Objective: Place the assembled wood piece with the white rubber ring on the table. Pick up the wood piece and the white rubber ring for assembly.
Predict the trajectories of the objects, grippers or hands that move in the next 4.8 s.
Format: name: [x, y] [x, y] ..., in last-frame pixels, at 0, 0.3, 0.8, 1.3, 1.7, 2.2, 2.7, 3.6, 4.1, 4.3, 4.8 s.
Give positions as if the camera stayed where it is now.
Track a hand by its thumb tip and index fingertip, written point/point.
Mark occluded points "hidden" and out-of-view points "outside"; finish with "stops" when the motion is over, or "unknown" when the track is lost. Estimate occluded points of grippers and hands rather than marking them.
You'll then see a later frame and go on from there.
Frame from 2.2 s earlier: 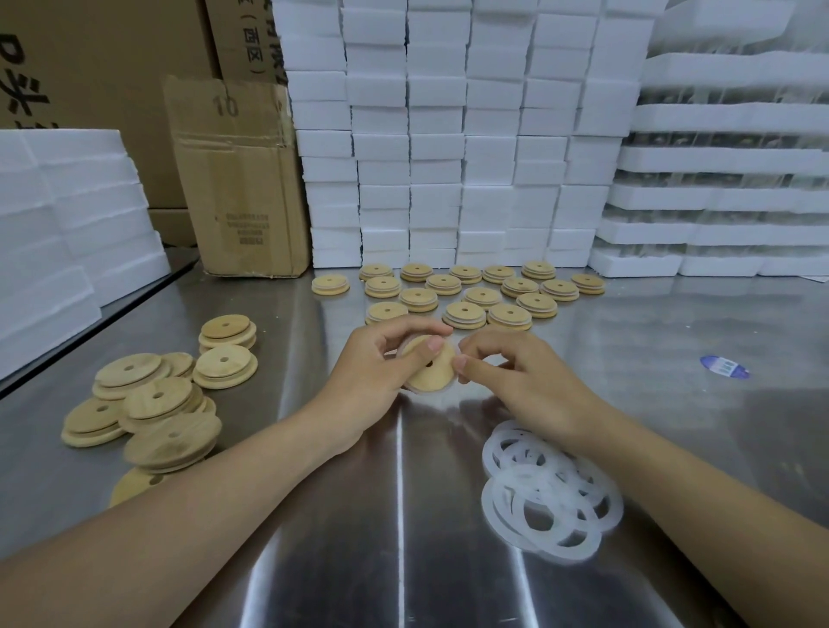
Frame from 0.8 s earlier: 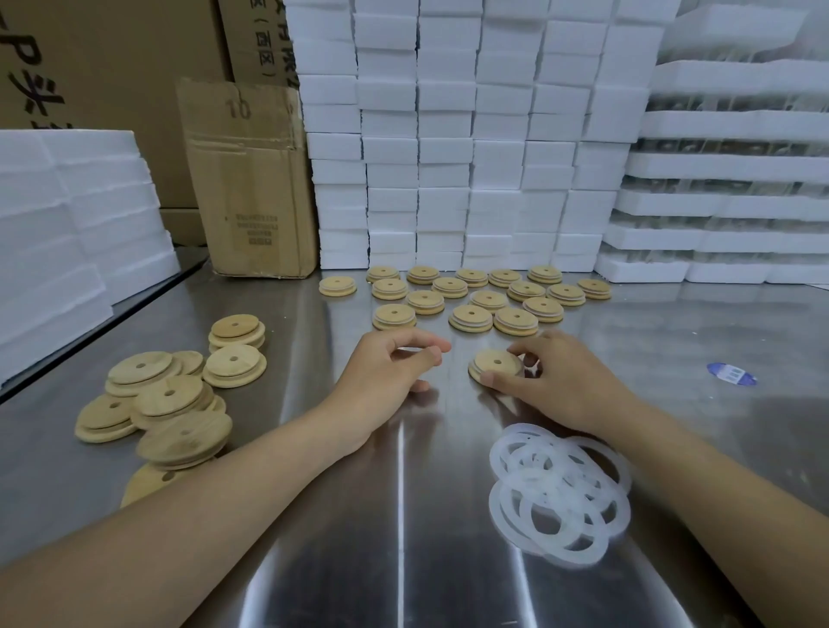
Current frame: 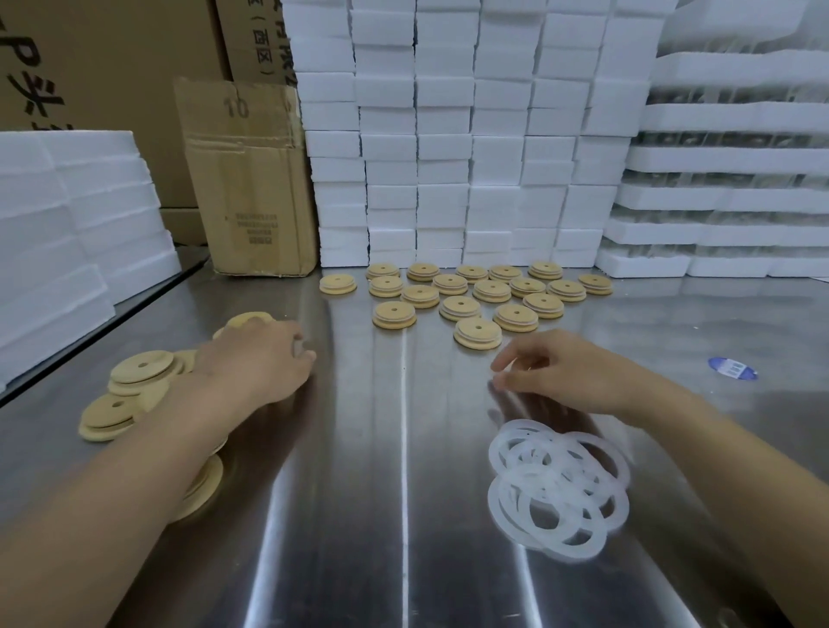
darker round wooden lid: [250, 321] [318, 336] [350, 365] [419, 358] [433, 365] [446, 370] [440, 372] [441, 372] [447, 377] [455, 374] [457, 370]
white rubber ring: hidden [527, 438] [532, 420] [465, 372] [458, 390] [454, 371] [442, 368] [445, 373] [452, 378] [459, 373] [460, 368]
left hand: [312, 348]/[300, 336] [329, 350]/[315, 333] [371, 370]/[351, 347] [456, 379]/[443, 332] [461, 375]/[467, 330] [452, 358]/[469, 309] [443, 347]/[458, 332] [453, 361]/[450, 328] [450, 360]/[450, 344] [443, 357]/[444, 345] [433, 354]/[432, 357]
right hand: [491, 373]/[493, 370] [517, 425]/[508, 412] [521, 401]/[518, 401] [473, 342]/[474, 350] [456, 365]/[459, 374] [462, 348]/[456, 347] [468, 353]/[465, 357] [468, 381]/[460, 363] [452, 384]/[449, 369] [455, 381]/[458, 364] [464, 375]/[464, 362]

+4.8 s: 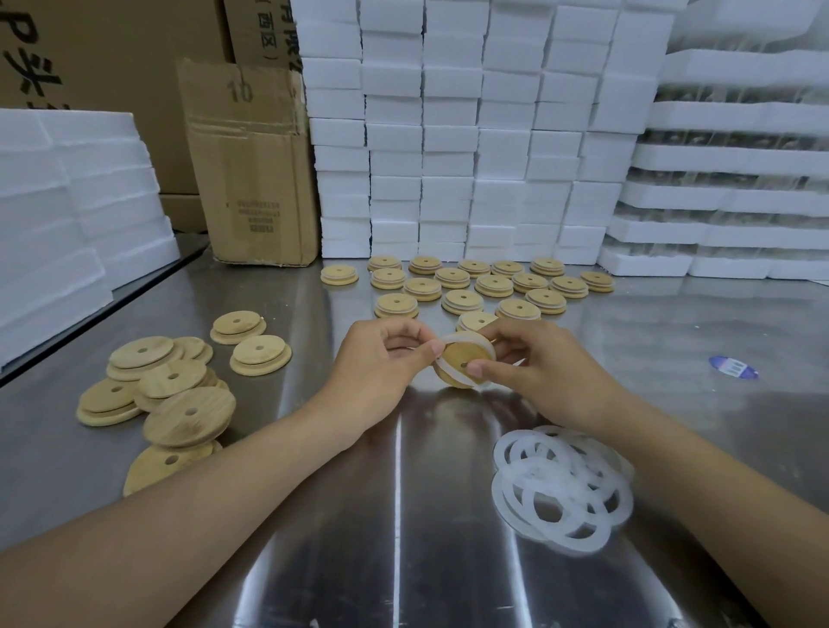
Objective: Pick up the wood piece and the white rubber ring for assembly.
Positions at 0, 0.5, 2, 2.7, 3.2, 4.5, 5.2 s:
darker round wooden lid: [464, 361] [467, 359] [471, 348] [473, 339] [467, 342] [469, 342] [480, 330]
white rubber ring: [464, 360] [467, 358] [468, 353] [471, 345] [466, 345] [466, 344] [478, 335]
right hand: [468, 368]/[468, 354] [471, 363]/[466, 325] [476, 349]/[457, 315] [482, 333]/[472, 302] [470, 348]/[464, 311] [475, 339]/[463, 309] [489, 324]/[483, 296]

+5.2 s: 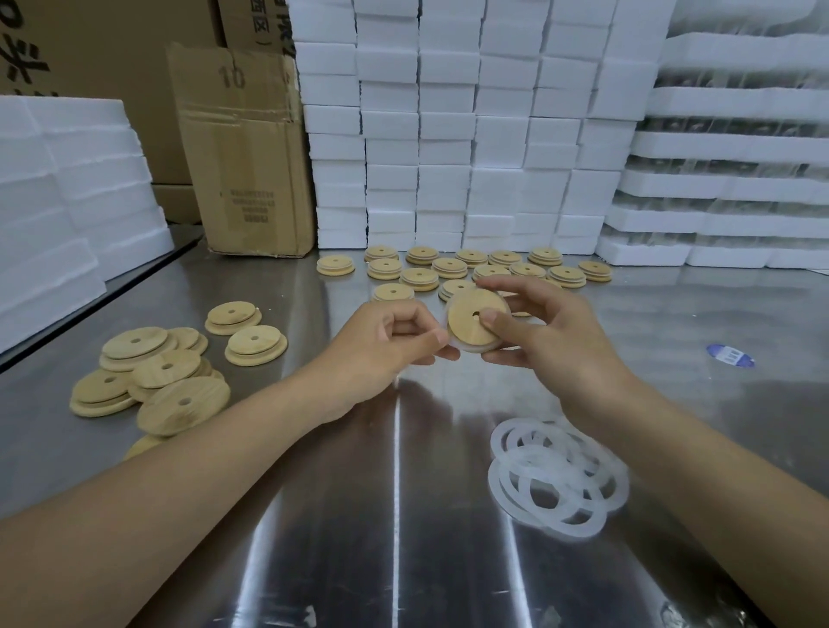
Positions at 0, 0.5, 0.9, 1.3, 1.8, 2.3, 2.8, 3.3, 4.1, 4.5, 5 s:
darker round wooden lid: [477, 319] [470, 325] [465, 325] [470, 337] [467, 325] [458, 342] [464, 342] [461, 341] [459, 344] [462, 340] [464, 360]
white rubber ring: [475, 324] [469, 328] [465, 328] [469, 341] [471, 330] [459, 345] [465, 346] [462, 345] [460, 348] [463, 344] [465, 364]
left hand: [444, 338]/[440, 347] [439, 324]/[443, 336] [451, 336]/[431, 320] [447, 327]/[450, 305] [442, 329]/[447, 298] [471, 365]/[463, 305] [472, 370]/[461, 309] [473, 363]/[463, 307] [471, 359]/[468, 313] [462, 368]/[454, 309] [460, 375]/[454, 325]
right hand: [486, 313]/[480, 284] [476, 320]/[472, 290] [473, 323]/[471, 291] [484, 308]/[493, 322] [485, 303]/[467, 304] [476, 323]/[458, 327] [479, 323]/[475, 323] [478, 375]/[470, 316] [482, 340]/[461, 321] [485, 370]/[472, 310] [474, 383]/[473, 344]

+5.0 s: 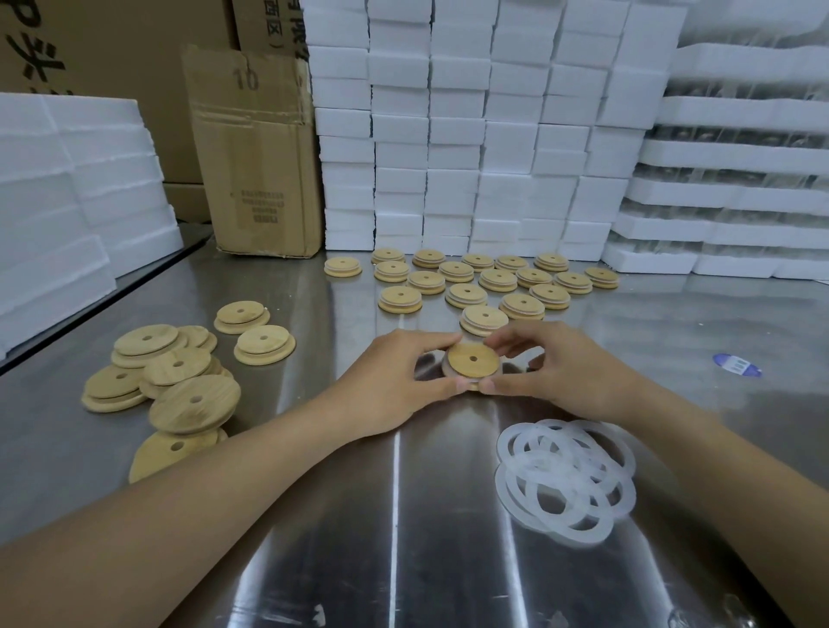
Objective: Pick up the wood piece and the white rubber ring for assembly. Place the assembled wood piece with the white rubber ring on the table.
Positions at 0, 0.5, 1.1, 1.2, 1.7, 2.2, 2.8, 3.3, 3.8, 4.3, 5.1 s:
darker round wooden lid: [471, 364] [449, 340] [420, 303] stops
white rubber ring: [471, 368] [449, 343] [425, 311] [425, 311] [425, 311] [425, 311] hidden hidden hidden hidden hidden
pale round wooden lid: [264, 344] [264, 344] [264, 344] [264, 344] [332, 351] [404, 358] [432, 344] [438, 341] [448, 347] [455, 357] [455, 356]
white rubber ring: hidden hidden hidden hidden hidden hidden [533, 443] [483, 369] [453, 353] stops
left hand: [467, 379]/[461, 328] [392, 332]/[418, 306] [401, 350]/[400, 320] [393, 348]/[371, 322] [383, 349]/[383, 320] [429, 361]/[415, 336] [441, 376]/[444, 315] [440, 372]/[448, 308] [468, 364]/[463, 308] [449, 339]/[472, 315] [449, 332]/[464, 322]
right hand: [481, 387]/[481, 348] [463, 377]/[457, 348] [466, 383]/[460, 346] [466, 384]/[459, 348] [466, 384]/[457, 354] [505, 421]/[499, 413] [517, 431]/[520, 426] [484, 351]/[479, 346] [471, 335]/[476, 340] [472, 339]/[481, 347] [477, 329]/[481, 335]

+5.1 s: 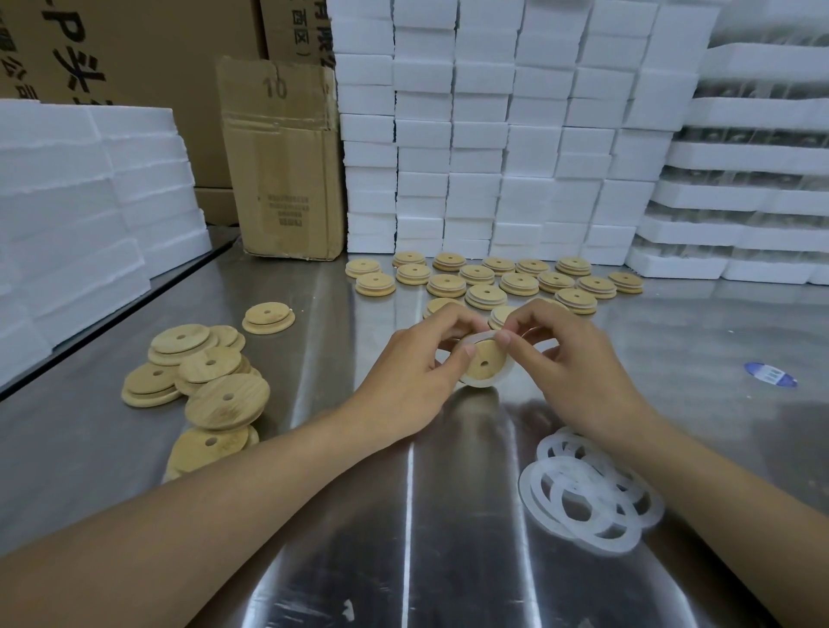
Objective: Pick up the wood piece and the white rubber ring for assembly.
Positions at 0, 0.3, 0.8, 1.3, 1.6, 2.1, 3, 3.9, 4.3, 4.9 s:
left hand: [473, 336]/[488, 327] [473, 334]/[486, 321] [469, 335]/[480, 321] [465, 335]/[477, 325] [465, 335]/[478, 324] [466, 360]/[495, 331] [478, 353]/[492, 326] [482, 352]/[495, 324] [485, 354]/[502, 329] [487, 353]/[506, 328]
right hand: [501, 333]/[504, 339] [507, 333]/[507, 342] [508, 338]/[510, 346] [509, 352]/[510, 357] [508, 357]/[510, 367] [503, 360]/[509, 370] [511, 350]/[517, 360] [496, 343]/[502, 352] [512, 341]/[518, 353] [498, 353]/[504, 363]

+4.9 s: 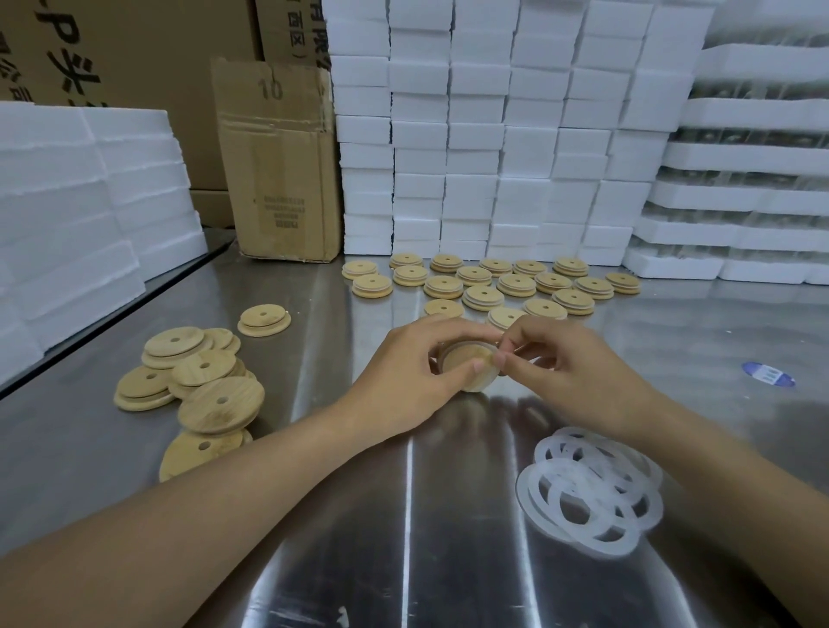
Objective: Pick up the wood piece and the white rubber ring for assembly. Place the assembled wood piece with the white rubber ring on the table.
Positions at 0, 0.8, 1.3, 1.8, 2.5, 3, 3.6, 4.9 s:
pale round wooden lid: [469, 365] [466, 363] [473, 370] [474, 364] [469, 363] [466, 351] [473, 350] [548, 339]
white rubber ring: [469, 363] [466, 361] [473, 366] [474, 362] [469, 361] [465, 353] [472, 353] [548, 342]
left hand: [483, 354]/[503, 329] [476, 351]/[492, 335] [483, 350]/[492, 330] [481, 349]/[490, 331] [471, 346]/[488, 329] [475, 352]/[475, 316] [502, 368]/[485, 312] [464, 350]/[478, 339]
right hand: [495, 354]/[501, 365] [496, 355]/[499, 367] [491, 347]/[493, 354] [501, 346]/[504, 354] [489, 357]/[499, 369] [491, 350]/[500, 379] [491, 339]/[500, 338] [568, 331]/[573, 333]

